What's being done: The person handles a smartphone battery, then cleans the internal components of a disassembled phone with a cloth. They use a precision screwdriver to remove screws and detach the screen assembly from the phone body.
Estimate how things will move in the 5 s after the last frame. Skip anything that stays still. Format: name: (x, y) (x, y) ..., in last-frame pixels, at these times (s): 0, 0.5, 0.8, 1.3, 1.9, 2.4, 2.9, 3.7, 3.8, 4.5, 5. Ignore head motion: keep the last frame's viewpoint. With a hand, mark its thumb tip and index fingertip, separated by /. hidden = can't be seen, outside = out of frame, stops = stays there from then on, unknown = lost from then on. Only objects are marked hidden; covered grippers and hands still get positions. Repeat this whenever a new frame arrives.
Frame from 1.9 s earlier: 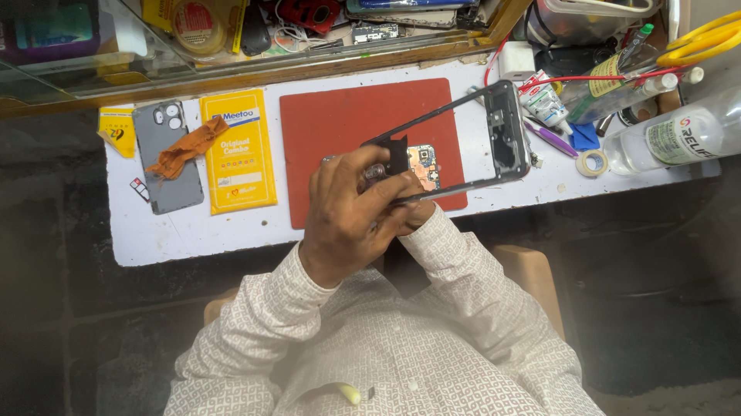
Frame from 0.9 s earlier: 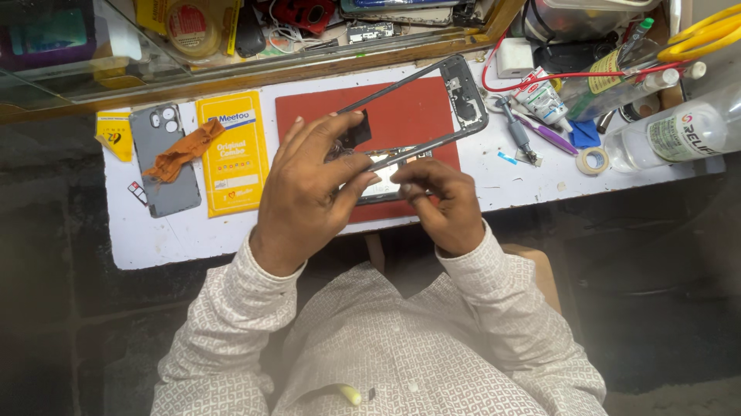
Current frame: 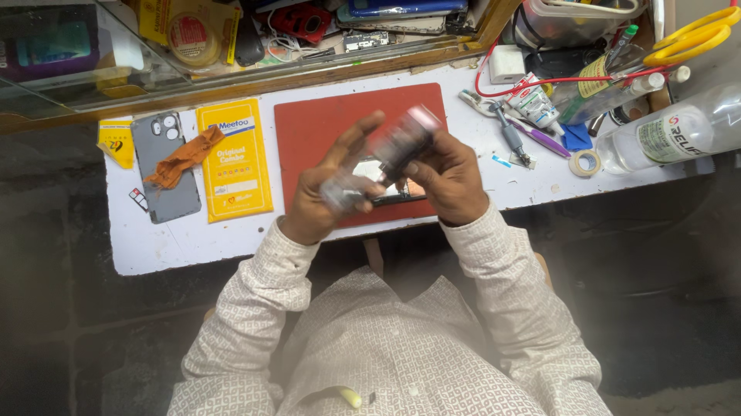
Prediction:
black phone mid-frame: (380, 161) (380, 124) (376, 125) (378, 125) (373, 123) (372, 124) (372, 125) (373, 127) (373, 127) (371, 128) (366, 118)
left hand: (374, 212)/(377, 192) (373, 176)/(371, 151) (373, 143)/(377, 140) (380, 159)/(378, 148) (383, 148)/(380, 142) (384, 151)/(381, 143) (386, 156)/(384, 148) (384, 158)/(384, 150) (385, 157)/(384, 151) (379, 162)/(381, 155) (375, 148)/(385, 140)
right hand: (402, 167)/(397, 133) (431, 138)/(430, 119) (425, 134)/(424, 114) (420, 125)/(422, 108) (414, 120)/(416, 103) (413, 121)/(414, 105) (412, 122)/(415, 107) (412, 123)/(415, 108) (412, 123)/(415, 110) (409, 125)/(412, 110) (392, 170)/(398, 164)

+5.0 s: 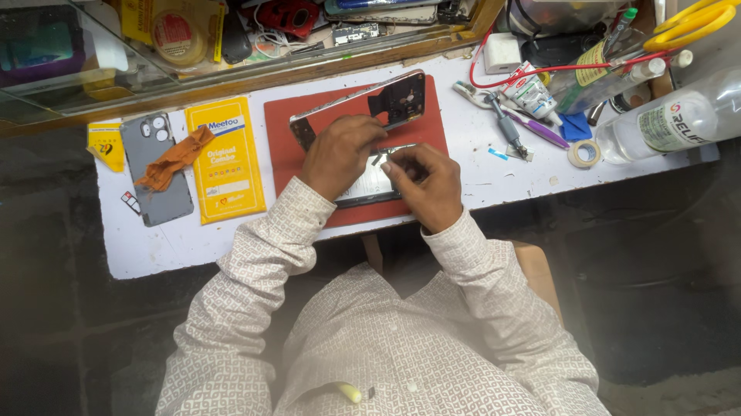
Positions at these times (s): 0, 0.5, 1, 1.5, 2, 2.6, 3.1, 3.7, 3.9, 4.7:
black phone mid-frame: (360, 112) (366, 119) (366, 124) (357, 112) (360, 125) (354, 129) stops
left hand: (371, 143)/(380, 134) (376, 144)/(385, 136) (379, 144)/(388, 138) (384, 150)/(382, 145) (386, 149)/(381, 147) (384, 150)/(377, 150) (378, 159)/(375, 159) (382, 162)/(374, 162) stops
right hand: (388, 165)/(394, 158) (386, 158)/(386, 163) (387, 153)/(386, 162) (390, 153)/(394, 154) (391, 152)/(397, 156) (426, 153)/(427, 150) (421, 161)/(422, 157) (412, 177)/(408, 167) (409, 181)/(404, 168) (405, 185)/(398, 168)

